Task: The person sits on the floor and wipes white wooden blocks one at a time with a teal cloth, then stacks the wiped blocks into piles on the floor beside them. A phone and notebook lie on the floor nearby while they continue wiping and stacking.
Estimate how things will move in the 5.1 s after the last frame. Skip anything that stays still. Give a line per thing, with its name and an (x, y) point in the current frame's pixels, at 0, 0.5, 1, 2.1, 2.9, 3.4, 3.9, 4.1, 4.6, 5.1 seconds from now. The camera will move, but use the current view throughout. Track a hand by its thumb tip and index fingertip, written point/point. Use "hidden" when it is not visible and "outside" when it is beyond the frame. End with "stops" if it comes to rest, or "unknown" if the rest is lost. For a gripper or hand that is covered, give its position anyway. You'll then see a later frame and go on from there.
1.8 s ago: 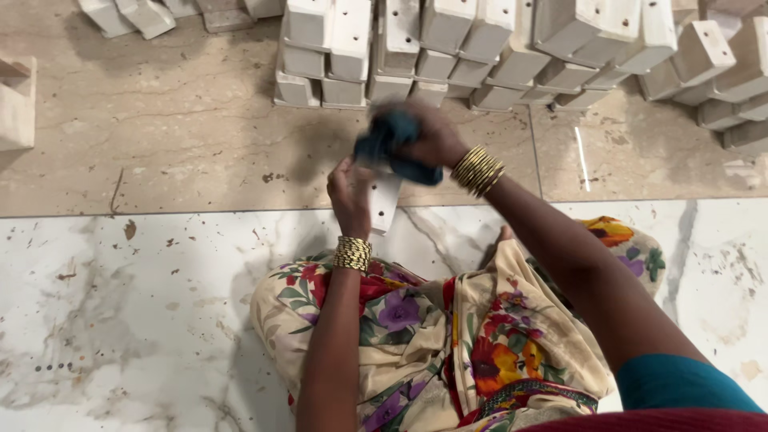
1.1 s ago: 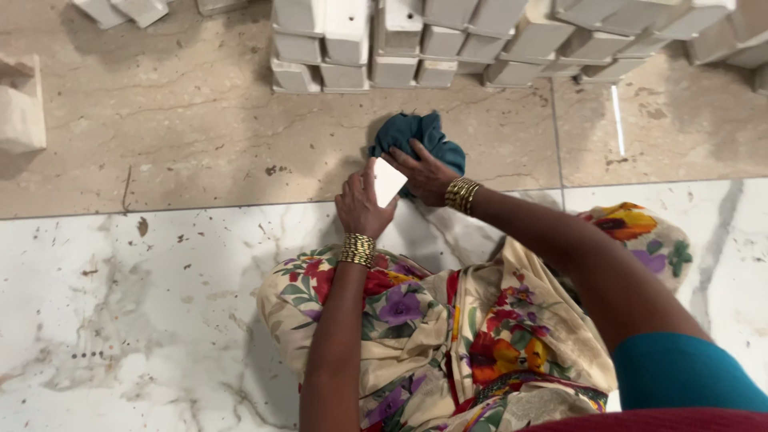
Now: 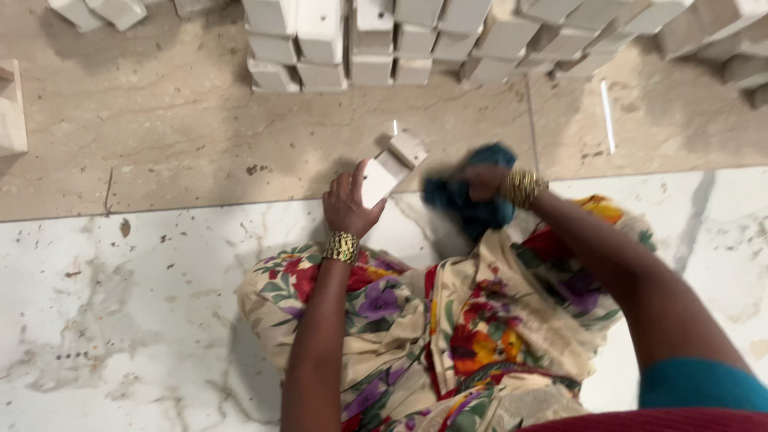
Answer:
teal cloth: (478, 192) (489, 179) (476, 174) (460, 179) (463, 184) (449, 201) (431, 229) (429, 183) (409, 139) (477, 203)
white wooden block: (386, 173) (383, 201) outside outside stops
white wooden block: (270, 14) (270, 14) (270, 14) (270, 14) outside (285, 153) (352, 181) (354, 179) (365, 182) (369, 180)
left hand: (385, 207)/(366, 164) (389, 226)/(352, 201) (387, 3)/outside outside outside (302, 179)/(269, 164) (353, 208)/(322, 184) (355, 204)/(321, 177) (362, 201)/(335, 177) (367, 208)/(334, 188)
right hand: (463, 194)/(434, 177) (475, 203)/(457, 175) (463, 197)/(442, 172) (451, 212)/(426, 180) (455, 217)/(431, 182) (455, 226)/(423, 170) (441, 247)/(417, 226) (451, 190)/(431, 160) (367, 188)/(336, 155) (463, 228)/(423, 201)

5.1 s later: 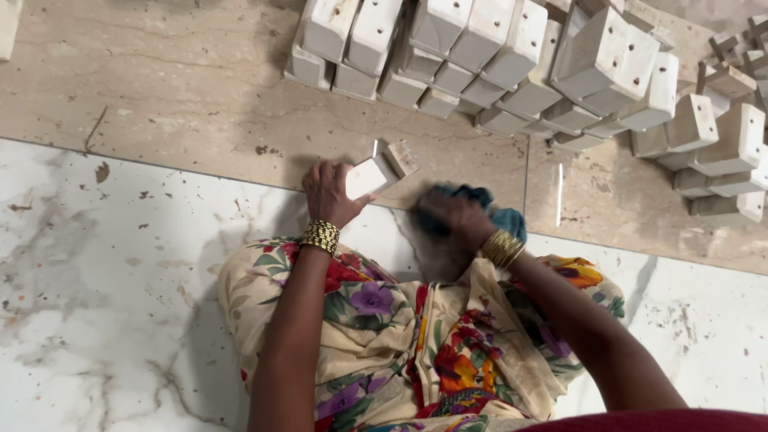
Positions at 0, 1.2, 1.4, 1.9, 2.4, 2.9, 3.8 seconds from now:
teal cloth: (468, 214) (402, 203) (381, 192) (465, 209) (448, 194) (445, 194) (441, 196)
white wooden block: (370, 176) (353, 184) (363, 174) (361, 181) (361, 181) (361, 181) (348, 183)
white wooden block: (373, 32) (373, 32) (373, 32) (373, 32) (373, 32) (390, 11) (386, 41)
left hand: (370, 196)/(347, 167) (307, 156)/(318, 155) (318, 158)/(339, 158) (335, 164)/(341, 161) (385, 48)/(354, 21) (406, 34)/outside (372, 170)/(341, 147)
right hand: (451, 234)/(421, 203) (416, 219)/(397, 173) (357, 211)/(336, 180) (468, 220)/(444, 199) (434, 210)/(417, 189) (435, 210)/(413, 191) (425, 214)/(409, 192)

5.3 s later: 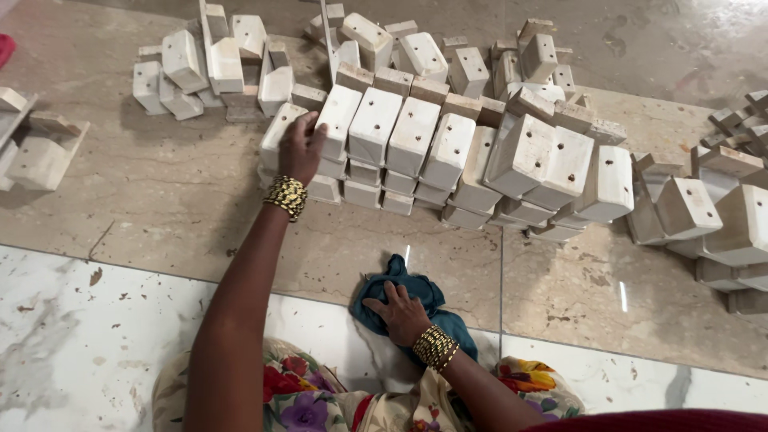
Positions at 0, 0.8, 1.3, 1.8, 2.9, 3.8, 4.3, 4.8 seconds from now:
teal cloth: (406, 302) (399, 303) (410, 296) (390, 274) (387, 262) (282, 326) (281, 285) (263, 286)
white wooden block: (337, 120) (328, 138) stops
white wooden block with brown grain: (280, 134) (263, 162) (312, 286) (327, 290) (341, 298) (349, 298) (341, 302) (379, 295)
left hand: (330, 119)/(317, 105) (259, 165)/(205, 157) (306, 316)/(275, 264) (321, 329)/(286, 258) (333, 331)/(314, 274) (267, 306)/(310, 308) (303, 277)/(306, 276) (261, 264)/(258, 261)
right hand: (390, 321)/(365, 300) (390, 324)/(364, 300) (389, 328)/(370, 291) (400, 295)/(384, 255) (393, 285)/(377, 253) (294, 373)/(292, 315) (337, 338)/(316, 301) (378, 308)/(343, 294)

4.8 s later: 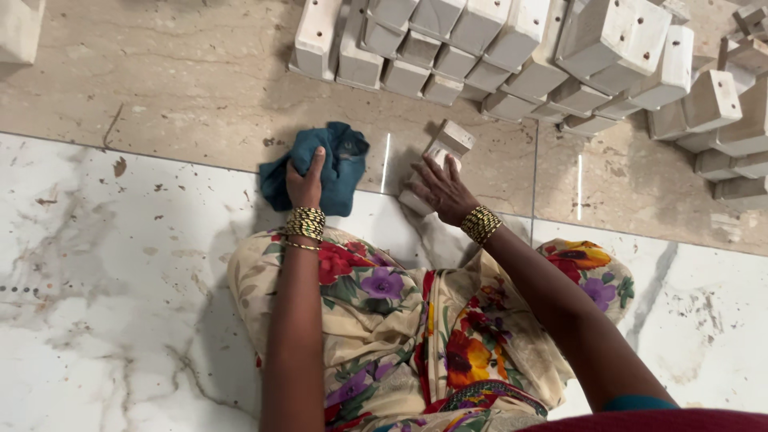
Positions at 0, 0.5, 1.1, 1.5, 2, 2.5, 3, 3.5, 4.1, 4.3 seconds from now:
teal cloth: (318, 168) (241, 156) (294, 144) (298, 143) (301, 144) (339, 160) (445, 174) (460, 171) (468, 172) (461, 179)
white wooden block with brown grain: (432, 178) (353, 146) (331, 61) (317, 8) outside (331, 5) stops
white wooden block: (600, 36) (600, 36) (600, 36) (600, 36) (600, 36) (600, 36) (600, 36) (600, 36) (598, 19) (592, 23)
left hand: (320, 143)/(306, 144) (190, 157)/(190, 151) (270, 126)/(267, 119) (277, 126)/(275, 121) (276, 128)/(277, 124) (304, 152)/(327, 143) (394, 202)/(386, 198) (583, 103)/(578, 57) (620, 54)/outside (629, 31)/outside
right hand: (433, 189)/(400, 176) (371, 168)/(334, 172) unknown

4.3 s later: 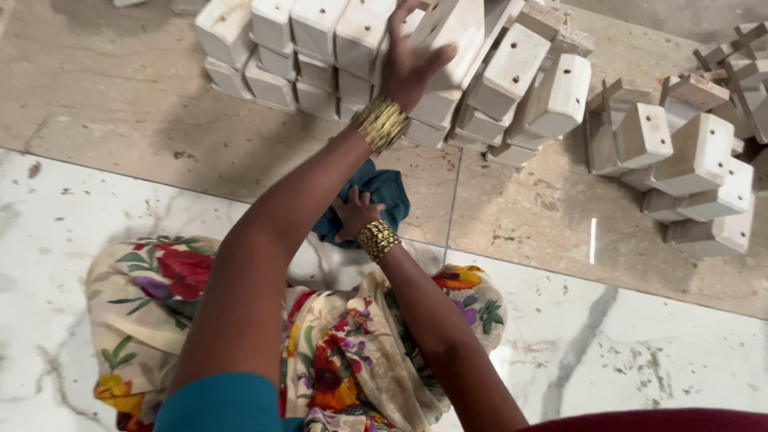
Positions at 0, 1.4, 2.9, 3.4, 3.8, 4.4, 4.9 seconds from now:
teal cloth: (370, 202) (306, 150) (278, 221) (282, 215) (279, 221) (251, 192) (250, 191)
white wooden block: (446, 42) (289, 195) (309, 178) (322, 191) (318, 196) (326, 215) (326, 215)
left hand: (461, 47)/outside (283, 216)/(260, 175) (279, 207)/(261, 174) (279, 196)/(274, 186) (244, 183)/(226, 187) (218, 158)/(224, 159) (219, 162)/(231, 163)
right hand: (334, 246)/(325, 194) (307, 189)/(282, 157) (315, 218)/(316, 187) (290, 221)/(310, 168) (302, 234)/(317, 177) (265, 177)/(240, 131) (207, 48)/(190, 23)

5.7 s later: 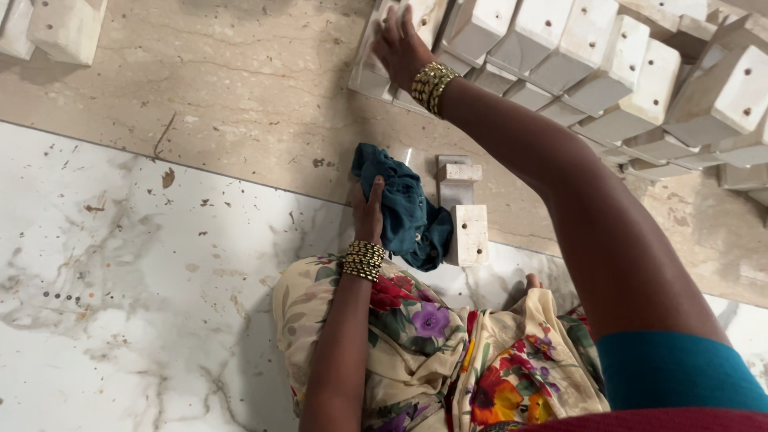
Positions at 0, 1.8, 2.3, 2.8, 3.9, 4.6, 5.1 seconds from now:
teal cloth: (403, 210) (403, 205) (409, 209) (409, 211) (443, 254) (445, 270) (442, 270)
white wooden block with brown grain: (418, 22) (404, 52) stops
white wooden block: (468, 228) hidden hidden (419, 7) stops
white wooden block: (726, 96) (726, 96) (726, 96) (726, 96) (726, 97) (544, 248) (503, 233)
left hand: (378, 178)/(378, 177) (364, 174)/(361, 173) (369, 175)/(367, 171) (368, 172)/(370, 167) (436, 226)/(409, 210) (437, 242)/(404, 222) (418, 239)/(420, 222)

